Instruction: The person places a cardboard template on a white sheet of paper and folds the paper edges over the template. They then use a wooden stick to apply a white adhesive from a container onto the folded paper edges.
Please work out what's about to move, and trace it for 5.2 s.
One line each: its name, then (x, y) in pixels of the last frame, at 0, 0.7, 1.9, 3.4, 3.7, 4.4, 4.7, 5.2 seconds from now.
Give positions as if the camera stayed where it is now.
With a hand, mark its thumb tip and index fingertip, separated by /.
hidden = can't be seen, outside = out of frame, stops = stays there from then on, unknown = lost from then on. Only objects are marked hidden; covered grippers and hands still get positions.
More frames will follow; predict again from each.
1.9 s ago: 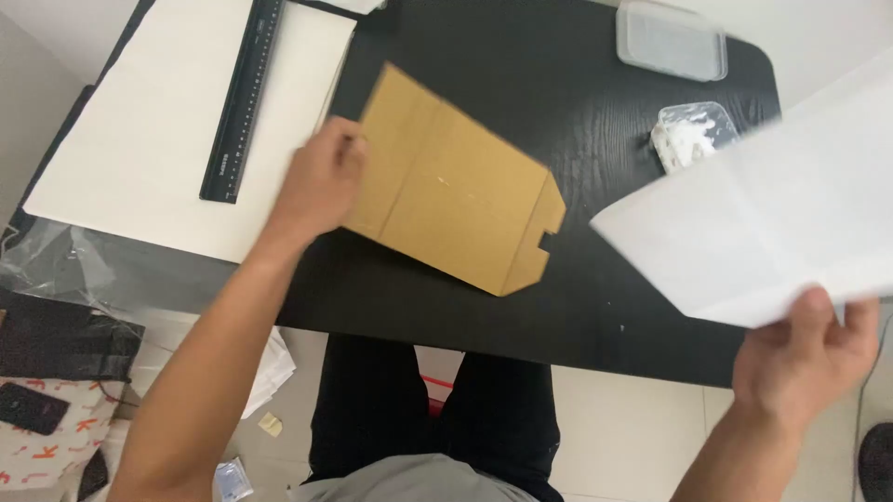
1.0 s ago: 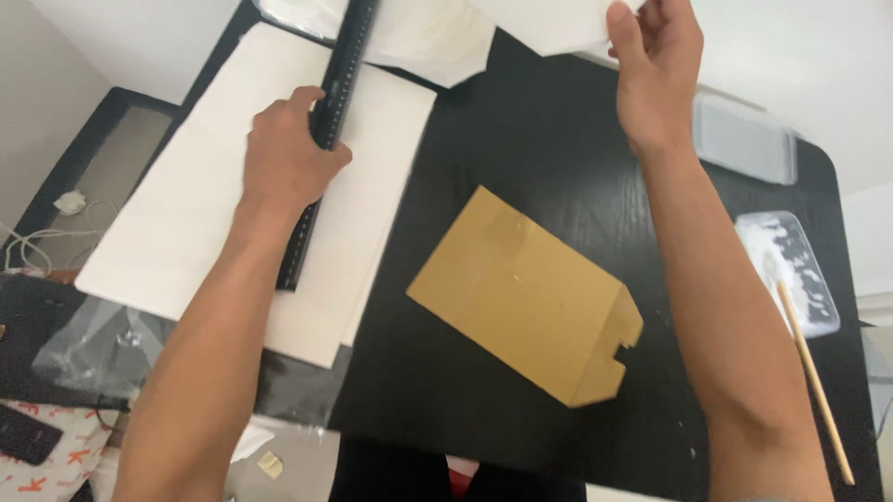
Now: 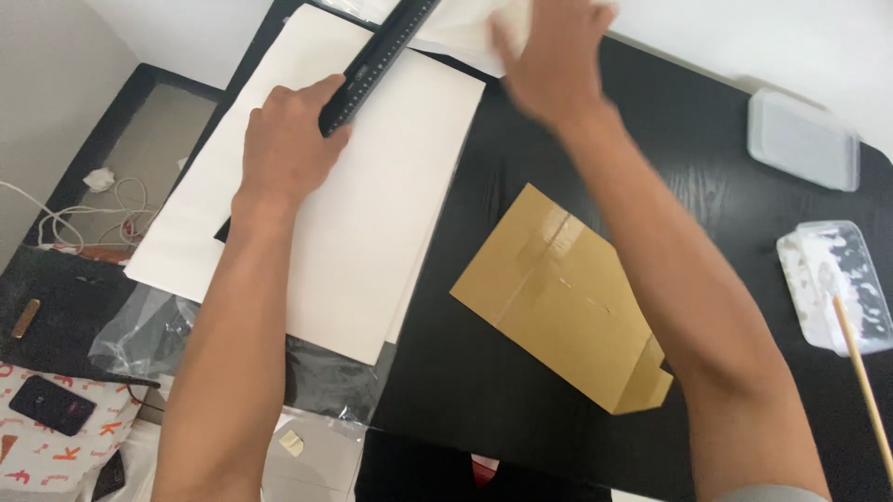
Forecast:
brown cardboard template: (569, 297) (569, 297) (569, 297) (702, 455) (853, 470) (655, 274) (612, 277) (606, 301)
black ruler: (342, 105) (362, 143) (365, 123) (372, 141) stops
white paper sheet: (318, 188) (318, 188) (318, 188) (582, 272) (604, 298) (707, 376) (729, 376) (729, 376)
left hand: (342, 128)/(338, 78) (327, 195)/(314, 137) (300, 195)/(300, 153) (583, 295)/(582, 265) (566, 302)/(593, 297) (549, 265)/(562, 275) (547, 253)/(554, 234) (571, 269)/(565, 247)
right hand: (489, 50)/(514, 12) (403, 347)/(403, 344) (470, 337)/(460, 354) outside/(655, 444) outside (708, 259)/(712, 204) (672, 292)/(685, 256) (672, 317)/(693, 282)

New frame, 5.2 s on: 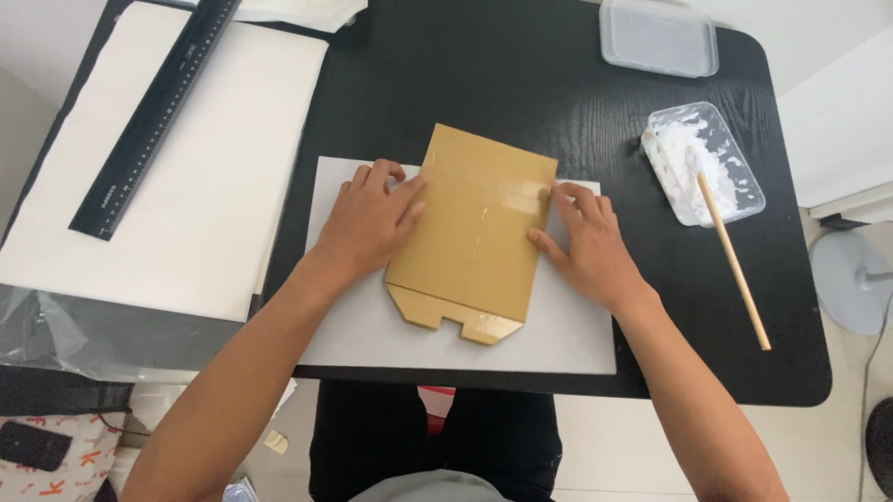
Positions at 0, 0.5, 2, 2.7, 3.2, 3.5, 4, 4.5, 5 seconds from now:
brown cardboard template: (474, 233) (479, 214) (478, 201) stops
white paper sheet: (460, 268) (460, 268) (460, 268) (460, 268) (460, 268) (460, 268) (475, 248) (498, 257) (519, 248)
left hand: (420, 205)/(422, 188) (408, 219)/(404, 200) (411, 220)/(411, 201) (410, 221)/(407, 200) (409, 221)/(409, 198) (409, 219)/(411, 196) (387, 208)/(341, 175) (391, 197)/(385, 137) (401, 186)/(392, 148)

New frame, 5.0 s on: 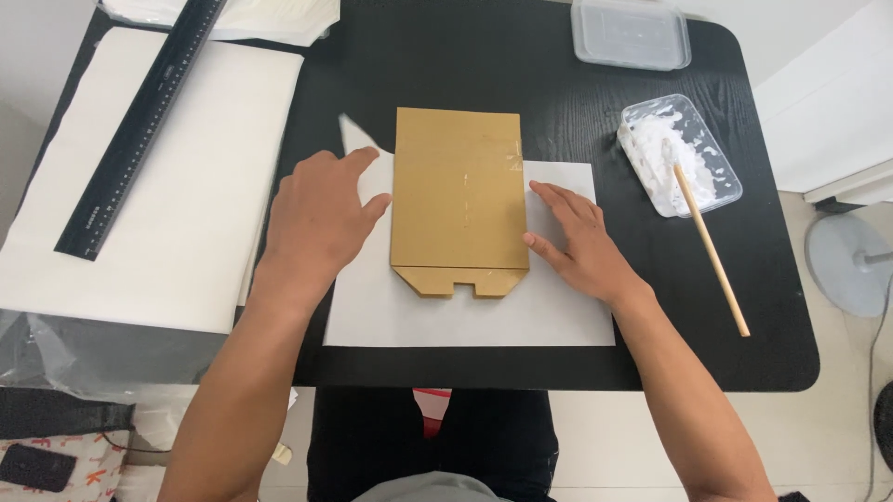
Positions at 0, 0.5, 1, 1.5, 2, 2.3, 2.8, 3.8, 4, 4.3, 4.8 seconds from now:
left hand: (376, 194)/(367, 156) (455, 206)/(462, 193) (345, 247)/(359, 196) (419, 226)/(424, 189) (450, 232)/(460, 199) (450, 235)/(464, 203) (449, 237)/(463, 205) (450, 238)/(453, 192) stops
right hand: (522, 236)/(531, 187) (516, 244)/(516, 204) (517, 244)/(515, 204) (517, 246)/(516, 205) (515, 249)/(515, 206) (513, 249)/(514, 206) (561, 215)/(595, 198) (441, 231)/(452, 228) (443, 230)/(454, 226) (455, 231)/(452, 215) (474, 204)/(492, 161)

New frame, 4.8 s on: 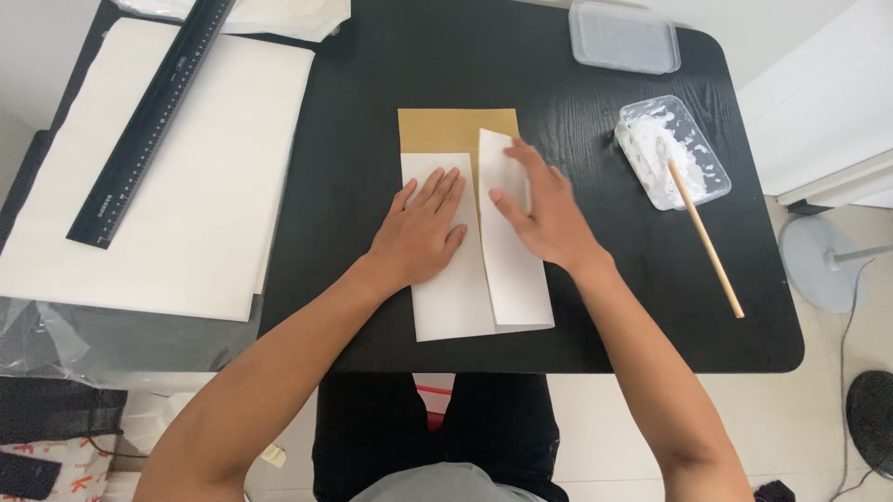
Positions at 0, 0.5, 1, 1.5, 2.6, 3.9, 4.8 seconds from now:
left hand: (464, 226)/(463, 185) (462, 197)/(466, 164) (378, 129)/(381, 106) (373, 133)/(355, 111) (360, 170)/(368, 165) (455, 209)/(463, 174) (419, 260)/(407, 228)
right hand: (491, 191)/(506, 151) (499, 329)/(476, 283) (497, 282)/(494, 214) (513, 244)/(535, 196) (521, 240)/(532, 207) stops

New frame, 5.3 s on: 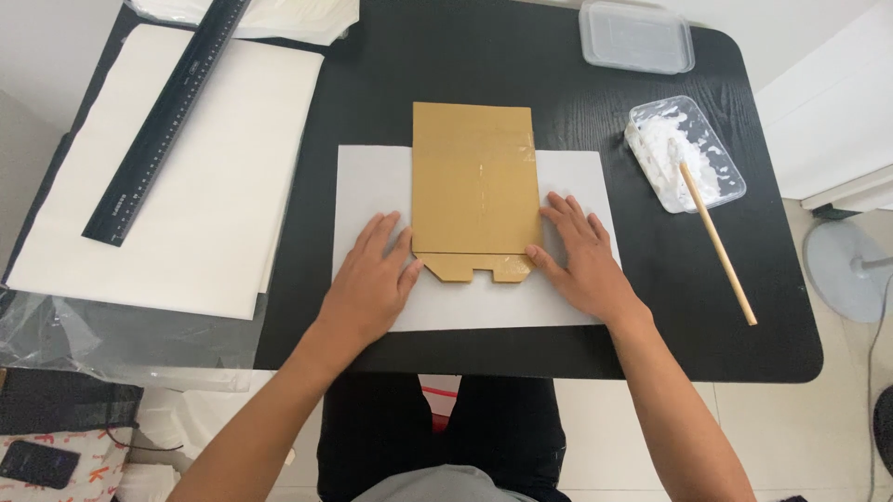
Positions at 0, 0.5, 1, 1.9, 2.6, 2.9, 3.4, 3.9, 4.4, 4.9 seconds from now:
left hand: (421, 258)/(408, 232) (422, 249)/(406, 225) (421, 264)/(405, 237) (404, 255)/(403, 234) (405, 253)/(405, 231) (391, 241)/(341, 208) (396, 233)/(374, 185) (407, 246)/(366, 199) (398, 216)/(346, 175) (464, 215)/(457, 215)
right hand: (521, 247)/(540, 214) (524, 251)/(539, 217) (523, 248)/(536, 212) (511, 280)/(536, 212) (511, 277)/(537, 211) (514, 266)/(539, 208) (521, 259)/(538, 208) stops

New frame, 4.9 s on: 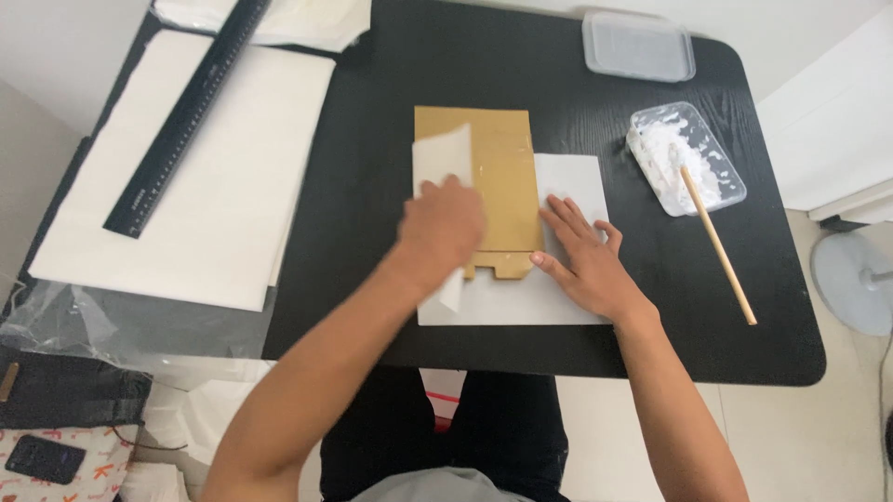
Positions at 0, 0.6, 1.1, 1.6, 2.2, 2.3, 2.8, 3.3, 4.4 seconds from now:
left hand: (466, 211)/(460, 212) (460, 209)/(465, 203) (466, 211)/(471, 190) (410, 180)/(424, 151) (436, 191)/(445, 164) (448, 194)/(456, 171) (470, 215)/(470, 183) (476, 222)/(479, 189) (478, 221)/(477, 186)
right hand: (525, 250)/(538, 213) (521, 256)/(538, 212) (522, 254)/(538, 212) (522, 255)/(538, 213) (523, 254)/(537, 215) (524, 255)/(538, 215) (520, 258)/(536, 215) (568, 219)/(600, 193) (497, 221)/(502, 219)

